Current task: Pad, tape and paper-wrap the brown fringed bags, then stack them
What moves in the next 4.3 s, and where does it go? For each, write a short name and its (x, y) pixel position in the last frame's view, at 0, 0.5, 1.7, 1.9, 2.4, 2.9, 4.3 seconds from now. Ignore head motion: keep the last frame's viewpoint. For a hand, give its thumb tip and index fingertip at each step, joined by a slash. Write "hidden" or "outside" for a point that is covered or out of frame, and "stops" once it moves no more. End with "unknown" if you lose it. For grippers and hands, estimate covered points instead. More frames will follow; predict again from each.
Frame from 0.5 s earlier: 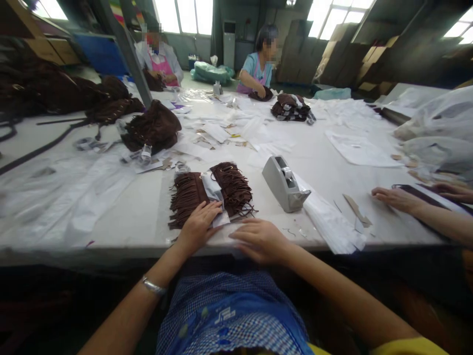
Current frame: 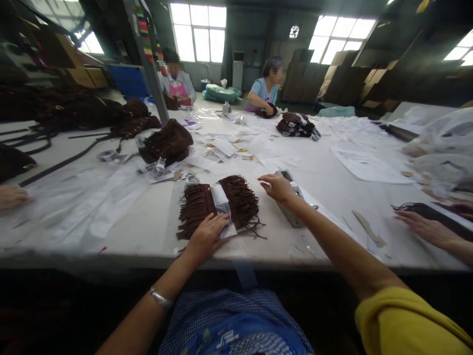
white wrapping paper strip: (221, 202) (221, 204) (235, 263) (234, 264) (238, 273) (235, 231) (225, 219)
left hand: (228, 238)/(230, 225) (228, 237)/(230, 225) (227, 235)/(231, 221) (228, 235)/(232, 221) (227, 236)/(230, 223) (221, 251)/(231, 243) (226, 232)/(227, 208)
right hand: (258, 185)/(253, 183) (263, 274)/(239, 258) (249, 303)/(240, 298) (250, 307)/(240, 302) (255, 301)/(243, 300) (241, 227)/(232, 224) (216, 195)/(217, 189)

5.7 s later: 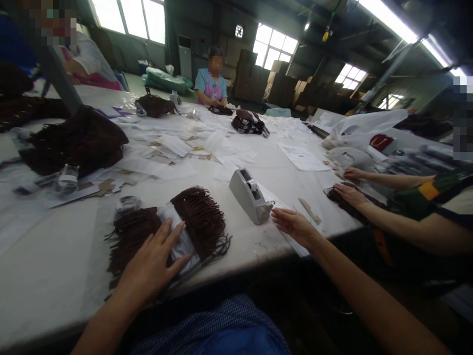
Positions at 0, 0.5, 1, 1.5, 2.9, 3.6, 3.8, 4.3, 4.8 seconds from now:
brown fringed bag: (169, 237) (169, 237) (169, 237) (169, 237) (167, 227) stops
white wrapping paper strip: (177, 235) (164, 232) (146, 232) (145, 230) (168, 234) (156, 211) (147, 205) stops
left hand: (186, 252)/(181, 224) (185, 254)/(183, 224) (186, 257)/(184, 223) (187, 258)/(185, 224) (176, 274)/(184, 254) (176, 241)/(179, 221) stops
right hand: (275, 209)/(274, 210) (229, 217)/(225, 219) (163, 210)/(140, 210) (161, 185)/(154, 181) (211, 262)/(207, 257) (216, 218)/(217, 216) (193, 232)/(191, 221) (201, 215)/(198, 213) (194, 216)/(191, 212)

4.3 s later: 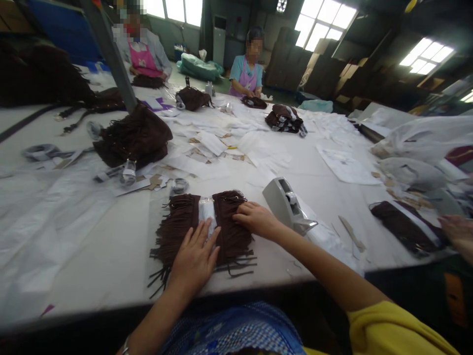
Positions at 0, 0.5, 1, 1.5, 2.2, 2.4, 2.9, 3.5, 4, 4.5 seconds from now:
left hand: (216, 247)/(219, 228) (216, 247)/(219, 228) (215, 247)/(219, 228) (215, 247)/(220, 228) (215, 247)/(219, 229) (214, 246)/(219, 228) (212, 245)/(216, 225) (173, 206)/(175, 205) (173, 221)/(185, 220) (172, 249)/(186, 239)
right hand: (238, 224)/(234, 221) (233, 226)/(229, 220) (228, 201)/(224, 197) (222, 198)/(218, 194) (254, 193)/(252, 194) (238, 201)/(232, 198) (237, 208)/(233, 203) (212, 232)/(206, 218) stops

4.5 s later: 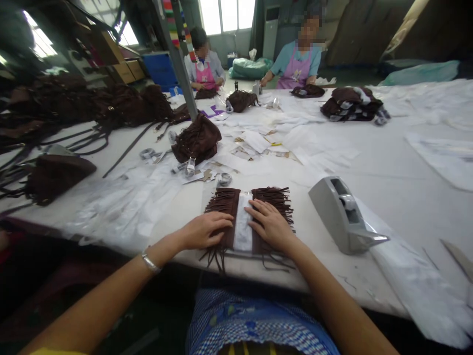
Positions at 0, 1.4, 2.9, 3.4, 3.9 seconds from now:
brown fringed bag: (245, 220) (245, 220) (347, 190) hidden hidden
white wrapping paper strip: (244, 222) (244, 222) (338, 149) hidden hidden
left hand: (217, 228)/(228, 223) (194, 241)/(201, 235) (243, 221)/(238, 205) (239, 239)/(243, 231) (226, 329)/(235, 305)
right hand: (250, 222)/(245, 208) (303, 245)/(297, 241) (405, 153)/(379, 169) unknown

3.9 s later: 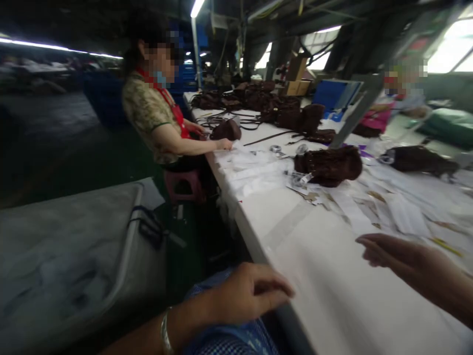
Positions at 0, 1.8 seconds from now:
left hand: (294, 299)/(301, 299) (146, 248)/(153, 249)
right hand: (368, 249)/(362, 245) (148, 270)/(146, 271)

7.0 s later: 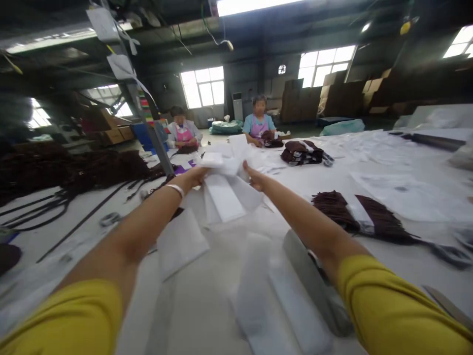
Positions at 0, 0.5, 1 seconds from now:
bunch of white foam pads: (225, 182) (236, 191) (236, 191)
left hand: (214, 166)/(211, 171) (210, 189)/(207, 178) (226, 226)/(225, 214)

